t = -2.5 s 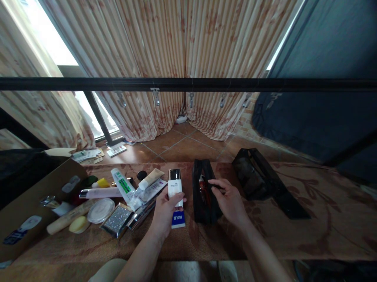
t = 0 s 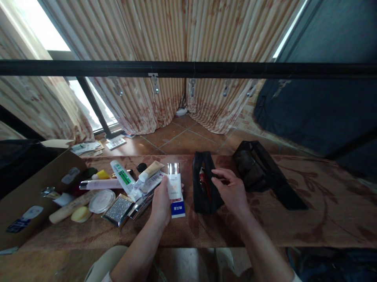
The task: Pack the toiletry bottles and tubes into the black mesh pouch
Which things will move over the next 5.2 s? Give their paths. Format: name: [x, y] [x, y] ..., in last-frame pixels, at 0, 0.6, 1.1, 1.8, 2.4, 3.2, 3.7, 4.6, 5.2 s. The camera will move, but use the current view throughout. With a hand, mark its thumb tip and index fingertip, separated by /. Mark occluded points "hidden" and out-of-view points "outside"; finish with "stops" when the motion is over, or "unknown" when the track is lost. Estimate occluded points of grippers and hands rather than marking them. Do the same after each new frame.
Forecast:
left hand: [168, 176]/[178, 179] [169, 175]/[179, 178] [182, 181]/[181, 181] [181, 179]/[182, 184] [171, 174]/[180, 180] [172, 175]/[182, 178] [170, 174]/[182, 179] [166, 174]/[180, 177] [172, 176]/[179, 176]

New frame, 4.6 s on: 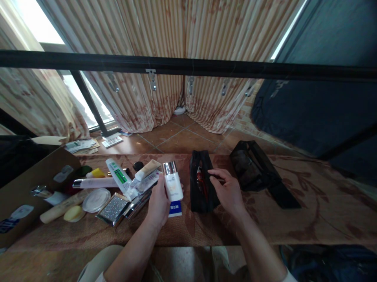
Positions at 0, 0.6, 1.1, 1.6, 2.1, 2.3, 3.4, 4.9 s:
left hand: [163, 173]/[177, 176] [168, 175]/[176, 175] [170, 178]/[177, 173] [168, 178]/[178, 171] [178, 181]/[179, 174] [183, 183]/[177, 181] [173, 178]/[174, 178] [174, 179]/[175, 176]

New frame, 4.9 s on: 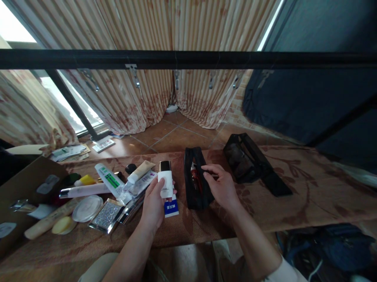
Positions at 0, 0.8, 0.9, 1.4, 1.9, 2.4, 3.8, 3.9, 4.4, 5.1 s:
left hand: [167, 179]/[168, 176] [170, 185]/[169, 176] [170, 185]/[169, 176] [168, 181]/[168, 176] [162, 175]/[173, 180] [159, 174]/[174, 179] [176, 184]/[172, 177] [172, 182]/[171, 180] [163, 179]/[175, 174] [167, 181]/[174, 181]

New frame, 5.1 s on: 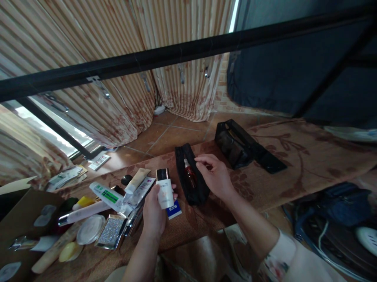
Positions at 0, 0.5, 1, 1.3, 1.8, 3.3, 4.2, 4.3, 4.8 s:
left hand: [160, 185]/[169, 183] [161, 185]/[168, 184] [163, 184]/[169, 185] [164, 184]/[170, 183] [165, 184]/[169, 184] [164, 183]/[170, 184] [172, 187]/[171, 185] [172, 187]/[171, 185] [169, 184]/[170, 184]

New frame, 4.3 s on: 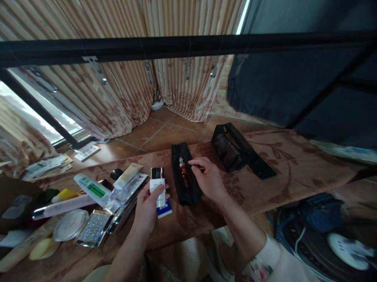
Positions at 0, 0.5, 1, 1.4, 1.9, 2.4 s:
left hand: [165, 185]/[164, 183] [162, 182]/[163, 182] [158, 181]/[164, 184] [159, 182]/[165, 184] [161, 184]/[162, 183] [162, 185]/[164, 183]
right hand: [195, 167]/[188, 164] [201, 165]/[194, 161] [208, 167]/[201, 164] [205, 167]/[199, 164] [203, 168]/[198, 166] [202, 170]/[197, 168]

